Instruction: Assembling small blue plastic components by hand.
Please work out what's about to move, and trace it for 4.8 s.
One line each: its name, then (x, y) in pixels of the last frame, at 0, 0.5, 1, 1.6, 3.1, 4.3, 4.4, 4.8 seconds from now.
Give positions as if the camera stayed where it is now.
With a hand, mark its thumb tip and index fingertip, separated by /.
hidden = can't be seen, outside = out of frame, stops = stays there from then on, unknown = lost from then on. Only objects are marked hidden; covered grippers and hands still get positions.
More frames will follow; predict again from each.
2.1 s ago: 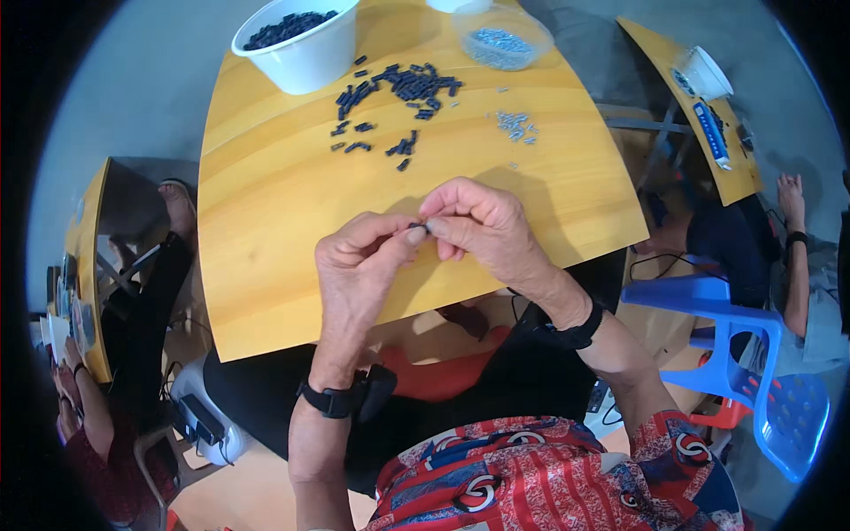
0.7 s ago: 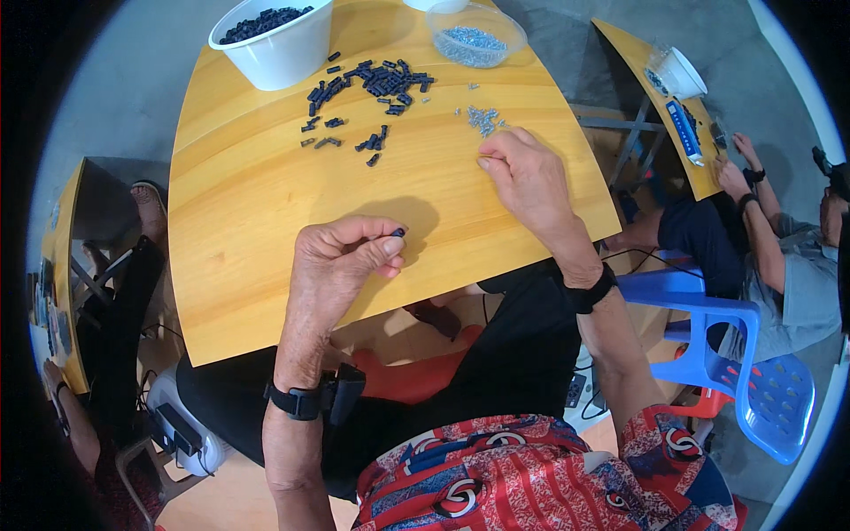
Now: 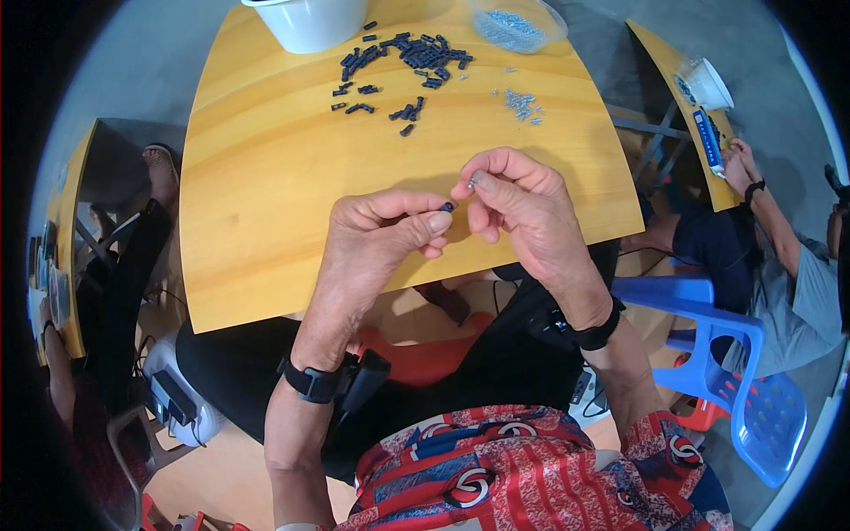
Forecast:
dark blue plastic piece: (446, 207) (446, 203) (443, 205) (444, 201) (437, 197) (437, 200) (435, 200) (411, 192)
small silver metal spring: (470, 185) (449, 196) (448, 196) (447, 196) hidden hidden hidden hidden
left hand: (441, 219)/(444, 209) (441, 217)/(446, 205) (440, 214)/(446, 205) (438, 213)/(447, 201) (434, 206)/(445, 201) (432, 212)/(438, 204) (429, 211)/(434, 203) (405, 204)/(410, 197)
right hand: (479, 181)/(462, 178) (458, 192)/(447, 191) (452, 193)/(449, 190) (455, 190)/(455, 189) (450, 206)/(444, 191) (443, 165)/(438, 163) (434, 148)/(430, 143) (414, 134)/(412, 127)

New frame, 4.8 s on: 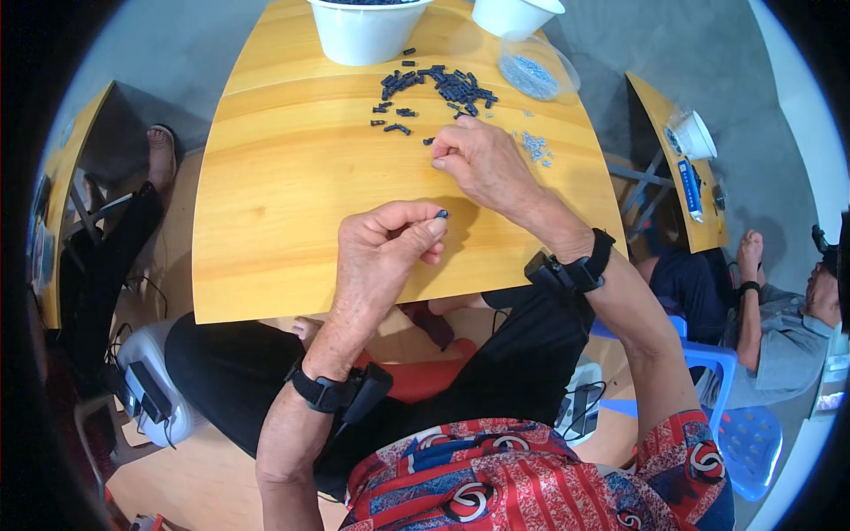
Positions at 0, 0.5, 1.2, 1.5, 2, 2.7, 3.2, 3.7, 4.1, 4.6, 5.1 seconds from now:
dark blue plastic piece: (429, 141) (458, 201) (450, 200) (446, 202) (444, 203) (436, 203) (432, 207) (437, 199) (434, 206) (439, 212) (447, 215)
right hand: (442, 161)/(440, 155) (462, 192)/(442, 195) (462, 195)/(445, 187) (456, 197)/(440, 191) (455, 200)/(448, 195) (448, 202)/(443, 195) (442, 208)/(437, 202) (453, 207)/(440, 188) (449, 225)/(440, 202) (458, 226)/(443, 203) (451, 238)/(446, 202)

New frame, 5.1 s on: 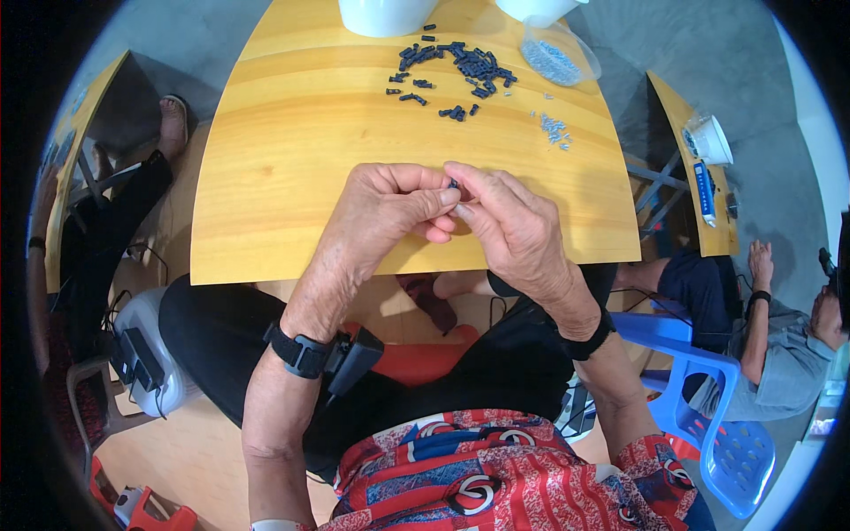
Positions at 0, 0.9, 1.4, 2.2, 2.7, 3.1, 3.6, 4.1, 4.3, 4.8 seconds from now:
dark blue plastic piece: (453, 185) (461, 189) (469, 196) (468, 197) (469, 198) (471, 200) (467, 211) (466, 203) (466, 195) (474, 202)
dark blue plastic piece: (461, 183) (474, 190) (474, 186) (470, 190) (470, 190) (472, 192) (471, 197) (467, 193) (468, 189) (478, 196)
left hand: (453, 195)/(457, 194) (459, 199)/(464, 197) (465, 205)/(472, 203) (463, 203)/(472, 206) (465, 204)/(473, 203) (463, 204)/(472, 204) (461, 206)/(472, 205) (465, 211)/(472, 206) (464, 204)/(473, 204) (471, 209)/(476, 211)
right hand: (463, 210)/(461, 171) (484, 191)/(475, 181) (478, 187)/(470, 176) (477, 191)/(467, 185) (479, 190)/(465, 184) (479, 190)/(470, 186) (476, 194)/(468, 186) (473, 193)/(465, 186) (476, 192)/(466, 185) (482, 227)/(492, 194)

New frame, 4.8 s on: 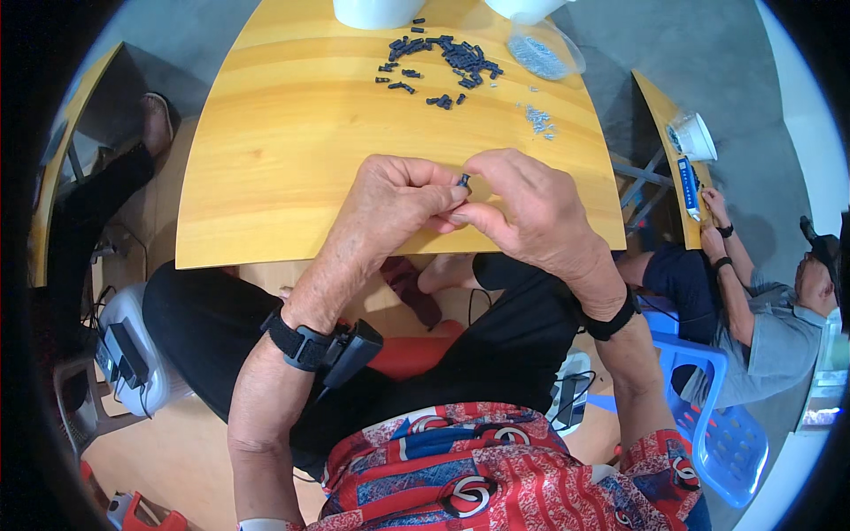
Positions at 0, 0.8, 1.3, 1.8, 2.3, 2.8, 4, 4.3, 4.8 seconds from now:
dark blue plastic piece: (461, 185) hidden hidden (596, 218) hidden hidden hidden hidden hidden
dark blue plastic piece: (465, 178) hidden hidden (601, 212) hidden hidden hidden hidden hidden
dark blue plastic piece: hidden hidden hidden hidden hidden hidden (452, 103) (430, 117) (428, 145)
left hand: (458, 191)/(463, 194) (470, 197)/(482, 214) (506, 237)/(505, 263) (514, 226)/(516, 235) (440, 163)/(447, 169) (438, 161)/(449, 164) (432, 165)/(441, 163) (409, 143)/(422, 140) (407, 146)/(418, 143)
right hand: (469, 208)/(479, 176) (481, 223)/(503, 217) (501, 266)/(526, 260) (598, 232)/(607, 210) (609, 212)/(614, 197) (560, 121)/(548, 110) (459, 105)/(464, 96) (440, 124)/(444, 116) (455, 149)/(456, 130)

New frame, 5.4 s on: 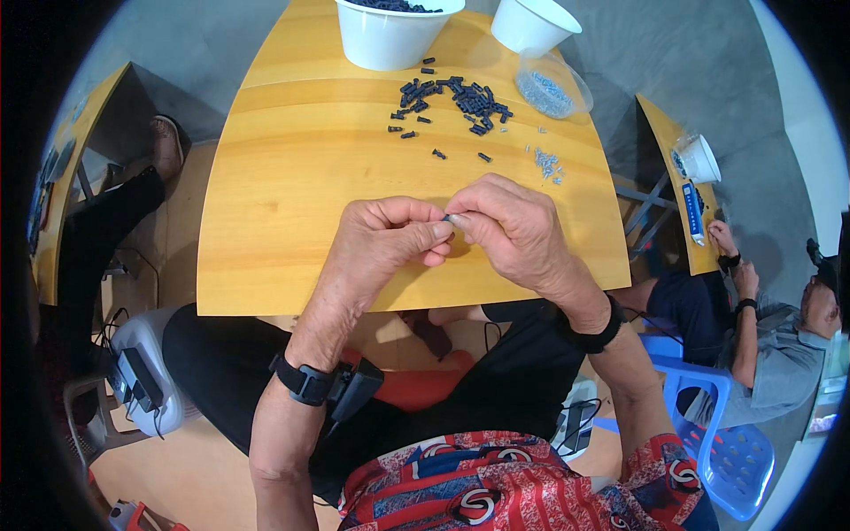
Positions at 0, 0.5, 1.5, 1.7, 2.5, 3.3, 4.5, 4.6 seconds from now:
small silver metal spring: hidden hidden hidden hidden hidden (549, 184) (537, 223) (527, 228)
right hand: (460, 219)/(460, 214) (440, 166)/(441, 158) (566, 181)/(565, 176) (561, 182)/(561, 178) (563, 181)/(565, 179) (558, 190)/(559, 183) (542, 224)/(524, 220) (535, 227)/(513, 221)

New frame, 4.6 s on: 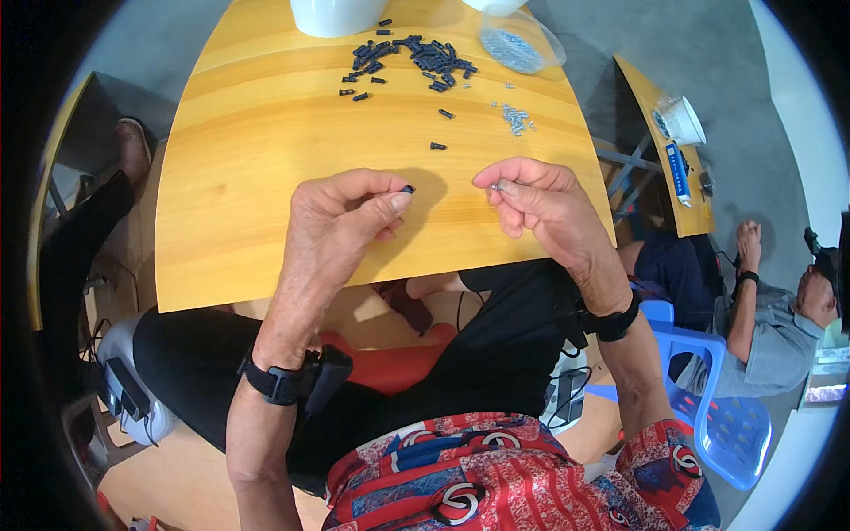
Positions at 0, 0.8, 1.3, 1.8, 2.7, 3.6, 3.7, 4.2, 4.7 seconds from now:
dark blue plastic piece: (408, 190) (427, 207) (427, 207) (427, 207) (423, 204) (419, 203) (416, 198) (413, 190) hidden
small silver metal spring: (494, 187) (436, 205) (434, 206) (432, 205) (433, 204) hidden hidden hidden hidden
left hand: (399, 199)/(403, 194) (422, 217)/(427, 214) (420, 215)/(427, 213) (420, 218)/(427, 213) (416, 215)/(423, 206) (416, 208)/(424, 203) (413, 205)/(420, 199) (408, 198)/(414, 197) (404, 205)/(411, 205)
right hand: (502, 185)/(478, 181) (449, 198)/(432, 174) (444, 201)/(430, 176) (442, 204)/(427, 178) (447, 198)/(427, 170) (432, 196)/(416, 167) (435, 193)/(424, 165) (443, 201)/(432, 184) (429, 227)/(436, 223)

